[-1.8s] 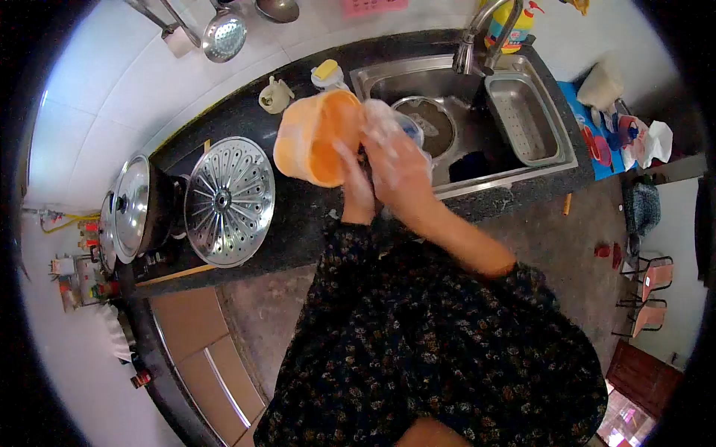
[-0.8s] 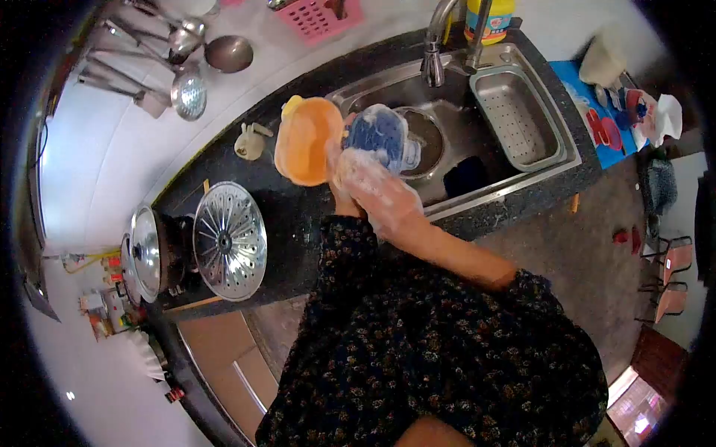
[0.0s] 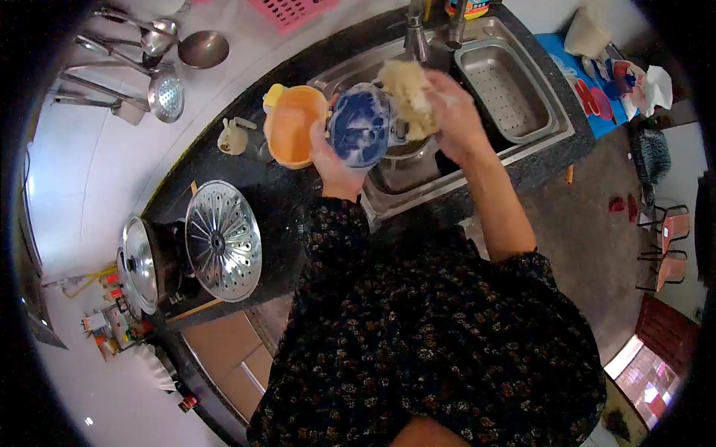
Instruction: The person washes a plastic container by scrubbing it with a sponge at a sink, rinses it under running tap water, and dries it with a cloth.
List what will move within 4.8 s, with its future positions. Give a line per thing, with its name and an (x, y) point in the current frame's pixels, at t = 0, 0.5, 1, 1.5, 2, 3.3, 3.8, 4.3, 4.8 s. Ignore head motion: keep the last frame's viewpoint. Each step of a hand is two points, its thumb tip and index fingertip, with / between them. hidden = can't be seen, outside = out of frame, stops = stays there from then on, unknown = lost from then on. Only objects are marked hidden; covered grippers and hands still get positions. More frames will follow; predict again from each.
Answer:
orange plastic container with hinged blue lid: (330, 126) (345, 135) (338, 139) (325, 128) (305, 174) (284, 181) (310, 185) (316, 178) (316, 182)
yellow sponge: (408, 96) (397, 129) (368, 140) (423, 161) hidden (297, 188) (326, 131) (337, 123) (307, 160)
left hand: (326, 118)/(343, 98) (341, 114)/(361, 112) (326, 110)/(366, 111) (312, 123)/(341, 108) (297, 170)/(320, 154) (295, 201)/(278, 180) (293, 207)/(293, 192) (289, 196)/(288, 187) (301, 192)/(297, 195)
right hand: (421, 90)/(412, 75) (402, 160)/(395, 136) (381, 173)/(365, 148) (408, 127)/(401, 127) (337, 180)/(354, 168) (305, 205)/(297, 194) (325, 131)/(318, 126) (331, 123)/(327, 116) (316, 175)/(303, 157)

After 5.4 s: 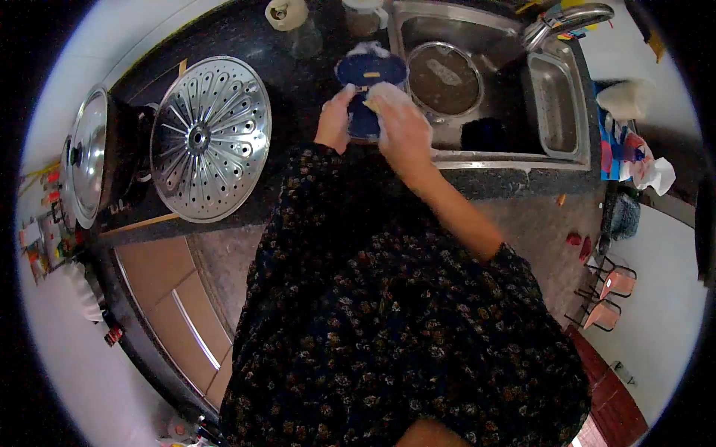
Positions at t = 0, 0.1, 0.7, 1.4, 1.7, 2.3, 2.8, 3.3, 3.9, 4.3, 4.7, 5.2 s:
orange plastic container with hinged blue lid: (368, 89) (370, 86) (367, 99) (374, 112) (368, 119) (367, 126) (371, 128) (367, 112) (374, 111) (383, 111) (374, 127) (395, 113)
yellow sponge: (377, 98) (355, 101) (369, 133) (389, 113) (398, 103) (391, 119) (392, 143) (361, 141) (344, 143) (340, 136) (382, 94) (360, 160)
left hand: (351, 85)/(366, 87) (344, 93)/(356, 92) (345, 97)/(335, 90) (352, 114)/(338, 102) (343, 118)/(326, 109) (351, 125)/(337, 109) (352, 117)/(335, 104) (345, 115)/(329, 99) (344, 142)/(349, 125) (350, 144)/(352, 125) (362, 148)/(357, 113) (353, 143)/(342, 125)
right hand: (384, 118)/(377, 95) (362, 128)/(352, 106) (373, 158)/(360, 144) (375, 152)/(367, 133) (402, 119)/(396, 103) (387, 136)/(383, 124) (397, 159)/(386, 138) (369, 163)/(355, 141) (365, 147)/(350, 136) (361, 140)/(346, 127) (393, 107)/(388, 89) (372, 167)/(361, 160)

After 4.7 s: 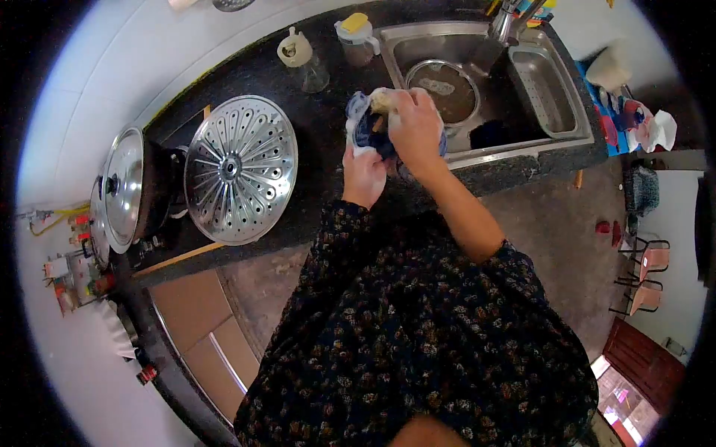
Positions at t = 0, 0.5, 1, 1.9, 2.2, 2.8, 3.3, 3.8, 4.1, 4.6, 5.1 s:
orange plastic container with hinged blue lid: (384, 134) (400, 121) (381, 104) (377, 137) (381, 117) (389, 159) (379, 156) (384, 159) (376, 151) (383, 143) (389, 122)
yellow sponge: (384, 103) (376, 162) (383, 108) (372, 96) (365, 133) (345, 92) (342, 108) (361, 122) (391, 124) (388, 109) (370, 160)
left hand: (376, 153)/(367, 125) (368, 151)/(356, 139) (376, 132)/(371, 116) (345, 129)/(348, 110) (343, 124)/(351, 112) (357, 128)/(361, 115) (346, 127)/(346, 115) (353, 132)/(357, 119) (344, 134)/(345, 121) (352, 130)/(352, 120) (354, 128)/(364, 133)
right hand: (395, 112)/(388, 97) (387, 165)/(377, 162) (396, 116)/(397, 111) (382, 101)/(378, 90) (368, 154)/(367, 142) (356, 109)/(352, 88) (364, 125)/(359, 109) (372, 144)/(359, 132) (398, 135)/(394, 122) (390, 114)/(389, 105) (371, 160)/(373, 159)

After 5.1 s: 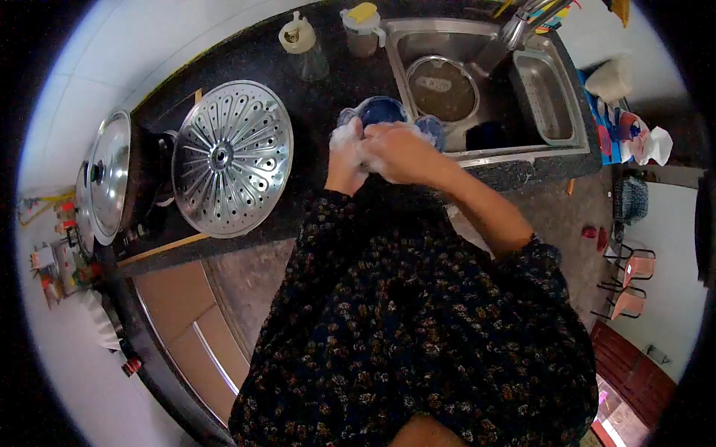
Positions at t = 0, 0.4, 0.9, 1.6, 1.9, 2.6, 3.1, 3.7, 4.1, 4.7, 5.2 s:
orange plastic container with hinged blue lid: (392, 118) (403, 148) (393, 147) (401, 144) (403, 129) (383, 145) (386, 137) (402, 131) (453, 80) (502, 68) (488, 77)
yellow sponge: (370, 156) (398, 116) (387, 109) (403, 107) (391, 146) (394, 123) (382, 142) (442, 101) (533, 66) (533, 76) (541, 110)
left hand: (355, 121)/(365, 127) (376, 126)/(381, 107) (364, 119)/(372, 109) (374, 121)/(380, 108) (371, 126)/(373, 110) (361, 155)/(358, 137) (359, 152)/(356, 140) (382, 126)/(371, 115) (430, 73)/(430, 65) (494, 50)/(486, 51) (483, 56)/(478, 62)
right hand: (372, 157)/(373, 156) (402, 113)/(403, 111) (396, 113)/(398, 109) (409, 114)/(411, 112) (404, 156)/(393, 148) (398, 145)/(393, 124) (402, 162)/(389, 143) (458, 120)/(452, 97) (539, 81)/(539, 67) (539, 88)/(539, 77) (498, 66)/(499, 64)

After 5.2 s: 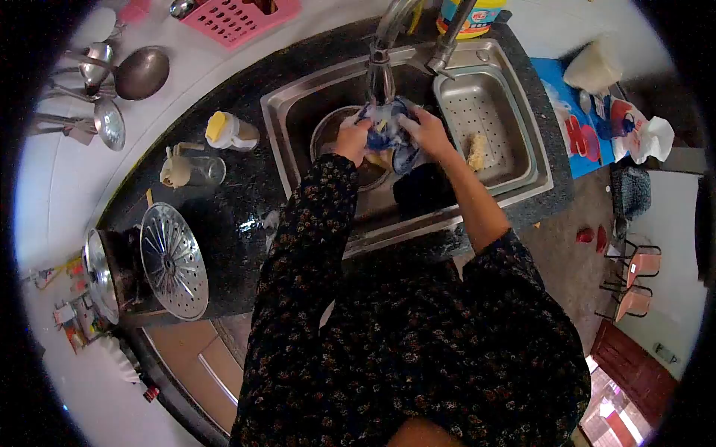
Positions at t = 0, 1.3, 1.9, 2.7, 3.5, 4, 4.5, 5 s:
orange plastic container with hinged blue lid: (387, 134) (387, 119) (366, 126) (343, 146) (377, 136) (402, 135) (390, 123) (371, 128)
left hand: (371, 112)/(374, 116) (361, 115)/(348, 109) (343, 125)/(326, 112) (328, 149)/(299, 139) (360, 128)/(344, 112) (397, 112)/(392, 104) (366, 93)/(378, 101) (349, 127)/(360, 114)
right hand: (398, 117)/(407, 107) (408, 88)/(400, 90) (413, 102)/(403, 102) (349, 122)/(362, 105) (406, 101)/(386, 112) (425, 124)/(417, 123) (406, 110)/(417, 100) (385, 134)/(394, 102)

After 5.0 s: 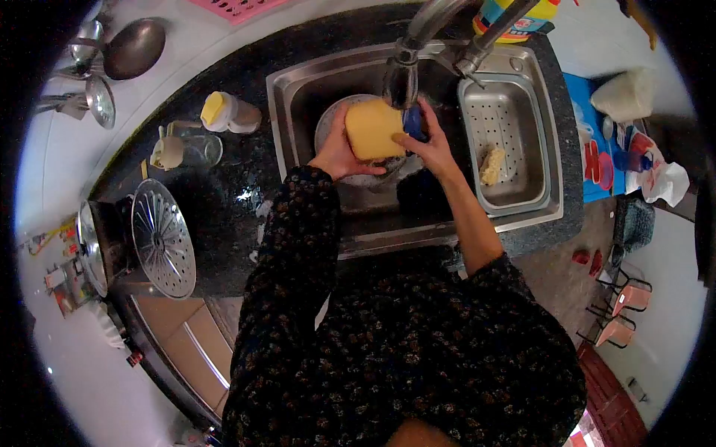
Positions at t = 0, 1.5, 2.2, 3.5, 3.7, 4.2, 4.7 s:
orange plastic container with hinged blue lid: (384, 127) (375, 140) (425, 127) (426, 121) (420, 132) (395, 140) (377, 139)
left hand: (359, 125)/(373, 109) (351, 157)/(329, 131) (380, 108)/(387, 104) (393, 123)/(389, 119) (393, 137)/(391, 133) (363, 147)/(354, 134) (371, 141)/(352, 132)
right hand: (398, 136)/(414, 100) (422, 97)/(405, 111) (476, 106)/(451, 109) (487, 109)/(458, 105) (474, 119)/(448, 115) (446, 127)/(421, 129) (402, 134)/(386, 137)

